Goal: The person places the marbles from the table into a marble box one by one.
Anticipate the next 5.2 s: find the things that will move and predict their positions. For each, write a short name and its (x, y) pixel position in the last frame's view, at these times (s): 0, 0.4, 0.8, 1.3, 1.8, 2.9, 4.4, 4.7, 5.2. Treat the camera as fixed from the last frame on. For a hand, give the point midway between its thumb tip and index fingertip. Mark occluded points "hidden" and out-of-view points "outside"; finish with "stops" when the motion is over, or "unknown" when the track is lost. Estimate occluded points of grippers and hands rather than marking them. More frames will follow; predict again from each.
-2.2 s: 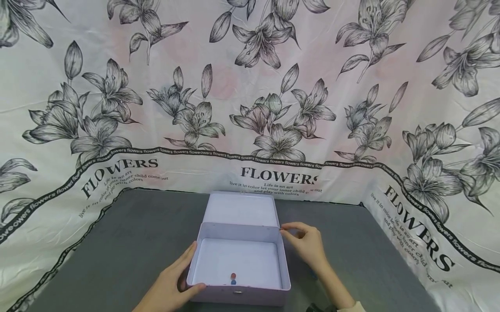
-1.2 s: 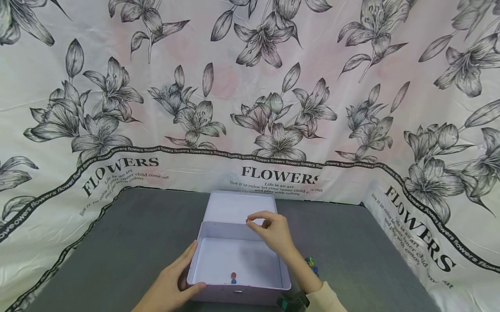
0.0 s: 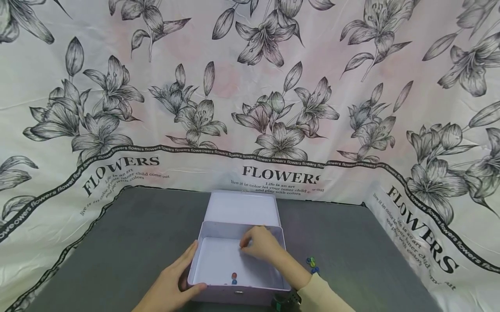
red marble: (241, 249) (240, 252) (231, 280) stops
blue marble: (316, 270) (316, 270) (316, 270) (316, 270) (316, 270) (316, 270) (316, 269) (316, 262) (300, 248)
right hand: (245, 248) (245, 246) (247, 237) (258, 228) (288, 226) (316, 251) (318, 268) (317, 261) (301, 245)

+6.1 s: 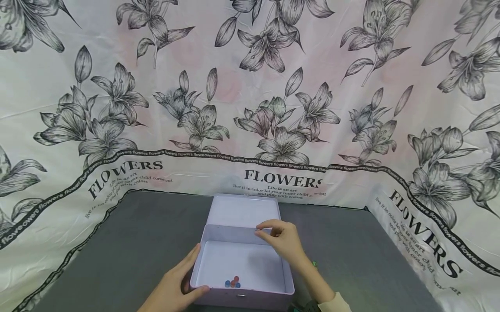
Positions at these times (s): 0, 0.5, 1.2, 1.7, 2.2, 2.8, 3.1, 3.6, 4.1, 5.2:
blue marble: (257, 230) (239, 228) (237, 243) (240, 254) (228, 265) (228, 265) (228, 265) (228, 265) hidden hidden
right hand: (260, 230) (244, 226) (240, 243) (244, 254) (244, 247) (255, 233) (274, 232) (309, 237) (322, 256) (321, 273)

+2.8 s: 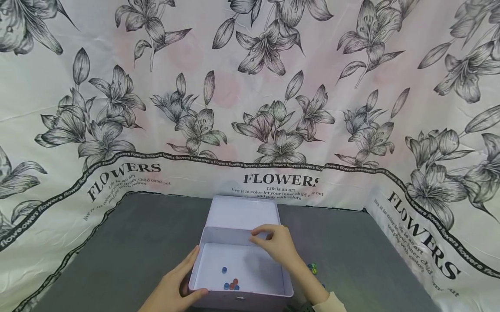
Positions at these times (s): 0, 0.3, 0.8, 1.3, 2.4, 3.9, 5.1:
blue marble: (323, 286) (323, 286) (323, 286) (323, 286) (323, 286) (314, 268) (268, 233)
right hand: (254, 235) (274, 234) (309, 239) (322, 258) (320, 275) (318, 267) (271, 232)

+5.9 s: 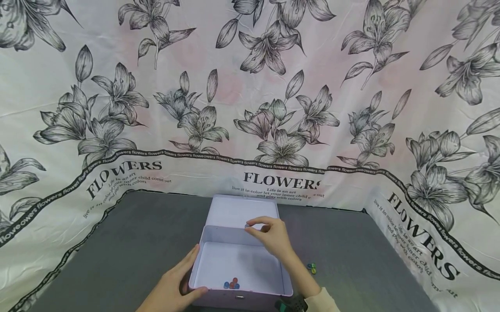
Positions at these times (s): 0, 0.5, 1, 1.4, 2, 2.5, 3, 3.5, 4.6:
blue marble: (247, 226) (242, 233) (243, 247) (243, 254) (238, 277) stops
right hand: (250, 226) (245, 233) (246, 247) (247, 253) (248, 240) (265, 239) (286, 240) (310, 243) (316, 265)

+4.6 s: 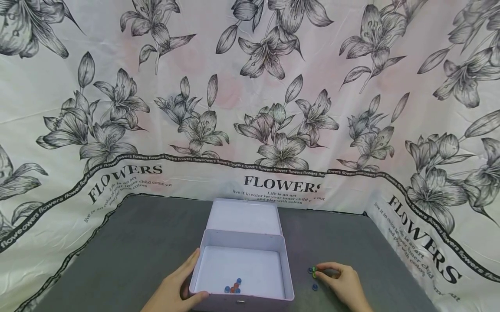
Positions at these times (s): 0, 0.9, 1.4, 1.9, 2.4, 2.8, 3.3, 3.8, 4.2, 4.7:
yellow-green marble: (314, 275) (313, 274) (309, 267) (300, 252) (284, 239) (271, 235) (252, 231) (244, 235) (245, 244) (246, 255)
right hand: (317, 269) (315, 273) (312, 268) (303, 251) (287, 239) (274, 236) (255, 232) (248, 236) (248, 244) (251, 255)

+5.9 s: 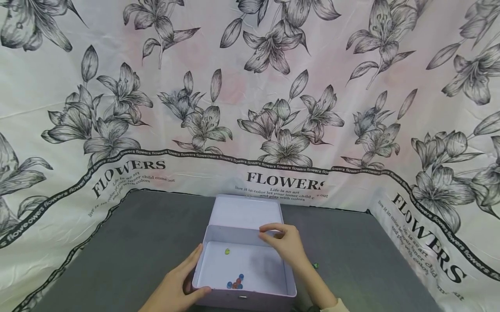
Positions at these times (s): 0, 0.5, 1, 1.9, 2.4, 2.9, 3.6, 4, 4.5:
blue marble: (317, 284) (317, 284) (317, 284) (317, 284) (317, 284) (317, 285) (317, 278) (308, 263) (289, 241)
right hand: (263, 231) (286, 232) (310, 238) (318, 264) (319, 274) (319, 283) (318, 276) (311, 262) (291, 239)

